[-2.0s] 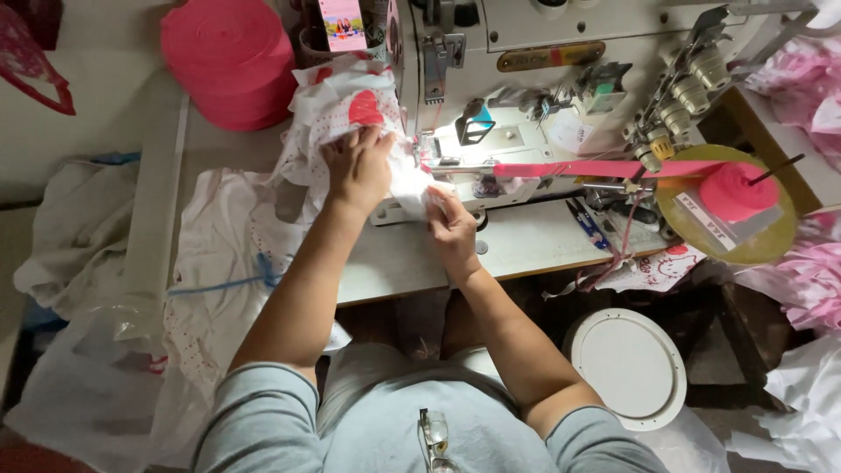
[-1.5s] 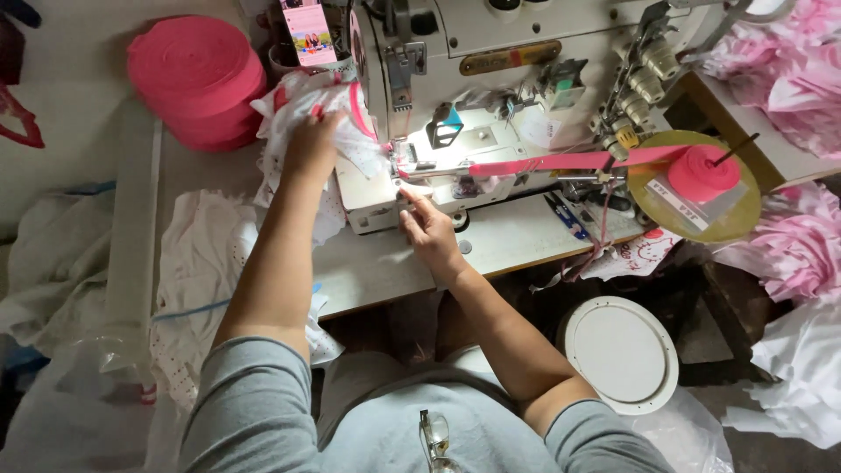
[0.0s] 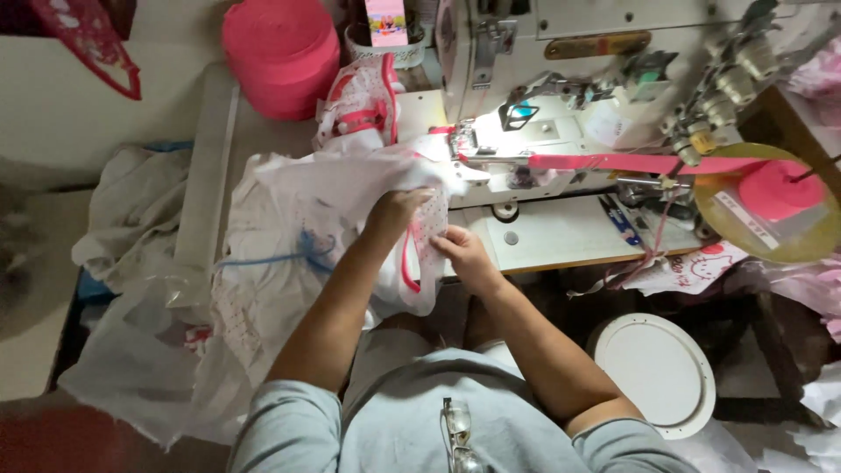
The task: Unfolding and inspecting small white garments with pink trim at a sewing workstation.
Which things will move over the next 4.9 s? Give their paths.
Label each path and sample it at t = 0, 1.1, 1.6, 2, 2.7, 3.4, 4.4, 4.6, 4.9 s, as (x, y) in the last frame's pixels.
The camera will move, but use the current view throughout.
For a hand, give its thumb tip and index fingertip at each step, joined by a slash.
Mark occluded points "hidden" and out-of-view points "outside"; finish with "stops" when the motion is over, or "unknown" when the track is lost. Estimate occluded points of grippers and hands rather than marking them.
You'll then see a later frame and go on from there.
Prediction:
white printed garment with pink trim: (365, 210) (409, 193) (425, 196) (427, 186) (398, 146) (345, 164) stops
white printed garment with pink trim: hidden hidden hidden hidden hidden hidden (261, 239) (293, 238) (332, 238)
white garment bundle tied with blue ribbon: (269, 269) (269, 269) (269, 269) (269, 269) (269, 269) (270, 262) (275, 294) (275, 294) (268, 283)
left hand: (422, 201)/(429, 188) (445, 179)/(447, 161) (435, 174)/(439, 159) (407, 214)/(416, 204) (389, 118)/(397, 111) (234, 225)/(236, 207) (189, 220)/(178, 224) (247, 244)/(240, 207) (311, 272)/(305, 253)
right hand: (430, 244)/(425, 242) (479, 227)/(476, 227) (464, 227)/(463, 235) (472, 202)/(467, 204) (461, 181)/(460, 163) (397, 229)/(385, 223) (322, 226)/(317, 217) (341, 216)/(336, 211) (336, 189)/(333, 186)

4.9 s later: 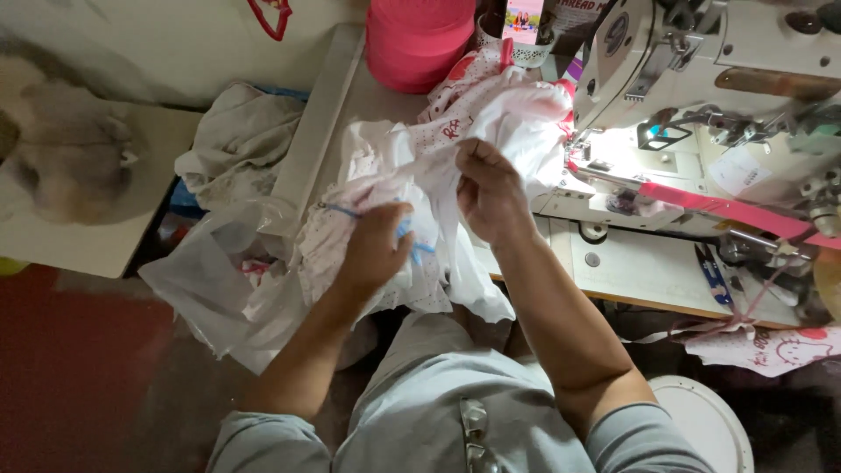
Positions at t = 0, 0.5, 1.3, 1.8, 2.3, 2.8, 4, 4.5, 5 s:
white printed garment with pink trim: (444, 204) (510, 163) (403, 256) (393, 215) (436, 220) (467, 218) (511, 228) (502, 216) (519, 199)
white garment bundle tied with blue ribbon: (368, 230) (384, 223) (367, 209) stops
left hand: (406, 232)/(406, 213) (376, 178)/(373, 141) (343, 195)/(344, 178) (312, 270)/(317, 265) (359, 186)/(361, 173) (502, 144)/(497, 132) (544, 174)/(559, 162) (559, 194)/(563, 174) (533, 216)/(539, 202)
right hand: (463, 158)/(461, 155) (588, 106)/(589, 100) (586, 186)/(581, 169) (517, 194)/(511, 185) (429, 171)/(434, 157) (508, 262)/(489, 232) (555, 267)/(554, 272) (572, 275)/(566, 279) (566, 268)/(562, 275)

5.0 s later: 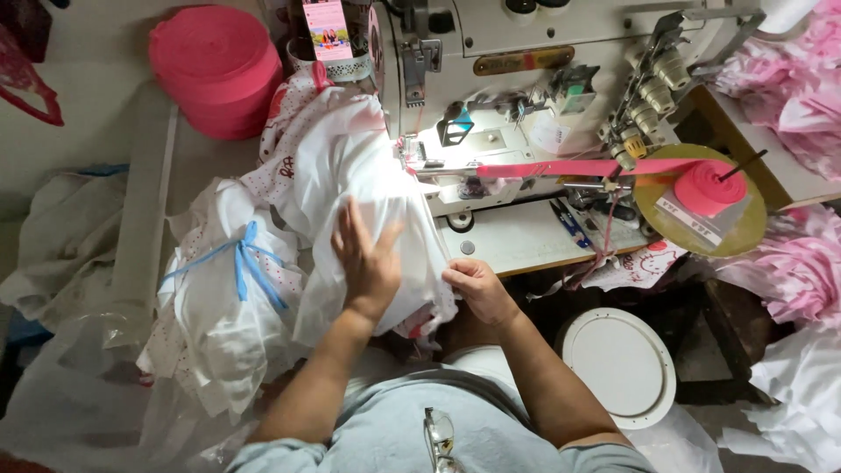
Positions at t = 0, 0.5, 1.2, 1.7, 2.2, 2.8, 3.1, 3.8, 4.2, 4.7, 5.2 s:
white printed garment with pink trim: (374, 223) (366, 183) (348, 156) (358, 177) (404, 225) (384, 211) (370, 218) (355, 157) (344, 140) (333, 119) (382, 217)
left hand: (390, 238)/(391, 222) (359, 189)/(337, 161) (373, 193)/(372, 161) (412, 277)/(423, 271) (395, 279)/(409, 277) (364, 286)/(382, 285) (356, 249)/(364, 246) (391, 184)/(388, 184) (370, 155)/(378, 142) (321, 155)/(328, 142) (362, 269)/(368, 251)
right hand: (445, 272)/(444, 279) (434, 265)/(433, 276) (440, 278)/(435, 260) (426, 215)/(421, 218) (545, 227)/(545, 222) (439, 255)/(434, 261) (440, 254)/(436, 260) (427, 228)/(423, 207) (420, 201)/(414, 193) (418, 216)/(413, 193) (473, 276)/(471, 276)

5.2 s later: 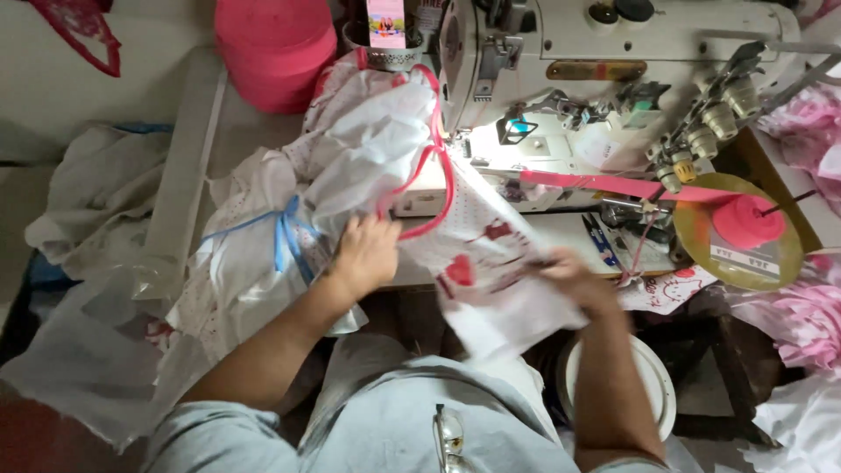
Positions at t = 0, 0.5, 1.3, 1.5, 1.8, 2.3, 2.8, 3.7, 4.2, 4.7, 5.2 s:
white printed garment with pink trim: (427, 204) (357, 223) (400, 200) (407, 205) (416, 211) (431, 219) (423, 180) (392, 156) (371, 165) stops
white dotted garment with red print: hidden hidden hidden hidden hidden hidden hidden hidden hidden (270, 290) (184, 384)
left hand: (398, 253)/(406, 236) (382, 279)/(391, 280) (431, 222)/(414, 224) (433, 218)/(422, 211) (447, 197)/(443, 201) (426, 178)/(416, 192) (439, 189)/(443, 163) (397, 135)/(409, 127) (267, 227)/(267, 212) (247, 251)/(247, 254) (150, 364)/(137, 369)
right hand: (512, 272)/(509, 273) (402, 196)/(393, 194) (469, 244)/(464, 246) (485, 252)/(483, 254) (504, 241)/(501, 242) (479, 252)/(476, 249) (459, 247)/(454, 241) (458, 188)/(455, 175) (371, 176)/(371, 141) (304, 247)/(288, 225) (279, 265)/(261, 222)

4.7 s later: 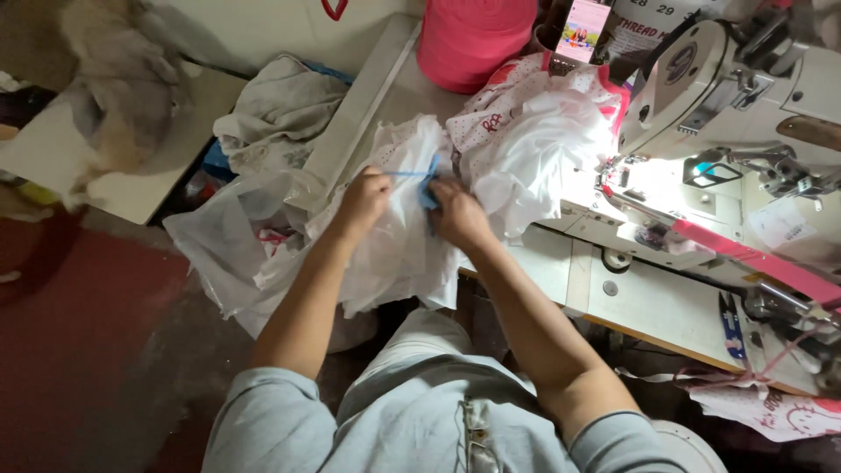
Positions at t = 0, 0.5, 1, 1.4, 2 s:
white dotted garment with red print: (388, 236) (350, 273) (432, 235) (430, 226) (518, 236)
white garment bundle tied with blue ribbon: (405, 210) (407, 206) (414, 182) stops
left hand: (384, 195)/(383, 198) (334, 246)/(324, 246) (364, 188)/(367, 175) (395, 265)/(393, 253) (563, 203)/(584, 184)
right hand: (431, 210)/(425, 186) (416, 215)/(423, 172) (484, 230)/(488, 229) (520, 234)/(519, 232) (569, 271)/(571, 281)

